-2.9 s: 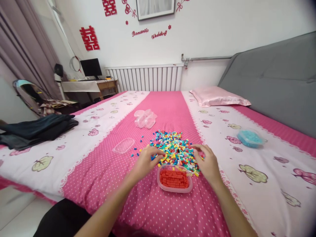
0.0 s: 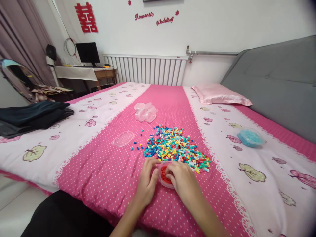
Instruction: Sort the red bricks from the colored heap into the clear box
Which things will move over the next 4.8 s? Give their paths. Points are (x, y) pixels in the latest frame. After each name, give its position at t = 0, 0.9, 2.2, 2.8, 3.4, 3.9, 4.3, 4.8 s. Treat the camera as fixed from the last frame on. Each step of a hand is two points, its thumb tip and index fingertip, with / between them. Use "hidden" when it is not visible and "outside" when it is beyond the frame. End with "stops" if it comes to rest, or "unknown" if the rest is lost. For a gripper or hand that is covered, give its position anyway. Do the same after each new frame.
left hand: (157, 167)/(162, 164) (174, 187)/(167, 161) (165, 180)/(164, 159) (166, 179)/(164, 160) (166, 181)/(164, 160) (169, 182)/(164, 161) stops
right hand: (171, 175)/(165, 178) (169, 176)/(165, 177) (194, 148)/(189, 146) (179, 144)/(181, 138) (180, 142)/(181, 139) (166, 171)/(161, 172) (167, 174)/(163, 178) (164, 171)/(158, 173)

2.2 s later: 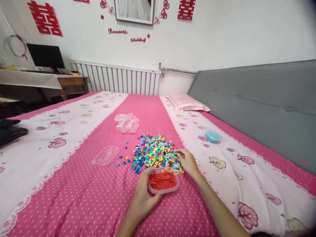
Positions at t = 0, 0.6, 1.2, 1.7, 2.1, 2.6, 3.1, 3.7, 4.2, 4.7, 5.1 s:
clear plastic box of red bricks: (163, 181) (163, 180) (163, 181) (159, 184) stops
right hand: (178, 153)/(174, 152) (165, 151)/(166, 146) (166, 149)/(166, 147) (158, 181)/(154, 183) (159, 184)/(156, 189) (157, 181)/(151, 185) (162, 182)/(157, 186) (161, 180)/(153, 179) (156, 182)/(151, 185) (160, 183)/(158, 182) (159, 185)/(155, 187)

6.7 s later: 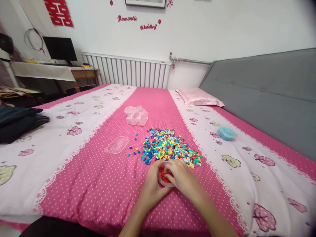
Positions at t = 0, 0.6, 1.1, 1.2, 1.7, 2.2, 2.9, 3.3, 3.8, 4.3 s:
left hand: (172, 183)/(165, 163) (173, 183)/(167, 163) (171, 183)/(168, 170) (170, 183)/(169, 174) (170, 184)/(169, 176) (174, 184)/(166, 169) (174, 184)/(168, 170) (174, 184)/(171, 172) (174, 184)/(168, 173) (173, 184)/(167, 172)
right hand: (166, 175)/(165, 175) (170, 169)/(169, 168) (175, 167)/(171, 167) (174, 167)/(170, 167) (174, 168)/(170, 168) (172, 173)/(169, 175) (170, 174)/(169, 176) (170, 174)/(168, 175) (171, 175)/(168, 176) (173, 172)/(168, 175)

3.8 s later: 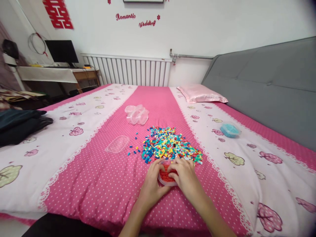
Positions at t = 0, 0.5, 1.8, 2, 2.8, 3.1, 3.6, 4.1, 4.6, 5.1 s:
left hand: (173, 183)/(168, 171) (172, 182)/(166, 171) (163, 175)/(161, 159) stops
right hand: (170, 174)/(167, 174) (173, 170)/(168, 174) (204, 155)/(198, 150) (199, 154)/(195, 150) (194, 156)/(191, 154) (197, 154)/(192, 151) (194, 150)/(190, 148) (183, 144)/(186, 137) (176, 138)/(177, 134) (178, 140)/(179, 135)

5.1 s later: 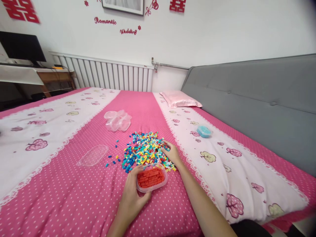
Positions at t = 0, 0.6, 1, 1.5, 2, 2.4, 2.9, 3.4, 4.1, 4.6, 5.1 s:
small red brick: hidden (168, 142) (161, 145) hidden hidden hidden hidden hidden hidden hidden hidden
left hand: (145, 187)/(143, 170) (145, 191)/(147, 175) (146, 192)/(145, 176) (148, 192)/(146, 175) (149, 192)/(147, 175) (150, 192)/(147, 175) (150, 192)/(147, 176) (149, 192)/(147, 175) (146, 193)/(146, 178) stops
right hand: (161, 146)/(161, 141) (169, 143)/(167, 142) (163, 147)/(160, 146) (154, 177)/(149, 179) (154, 179)/(150, 181) (154, 180)/(151, 180) (153, 181)/(152, 180) (154, 181)/(151, 180) (155, 160)/(154, 161) (163, 143)/(164, 140) unknown

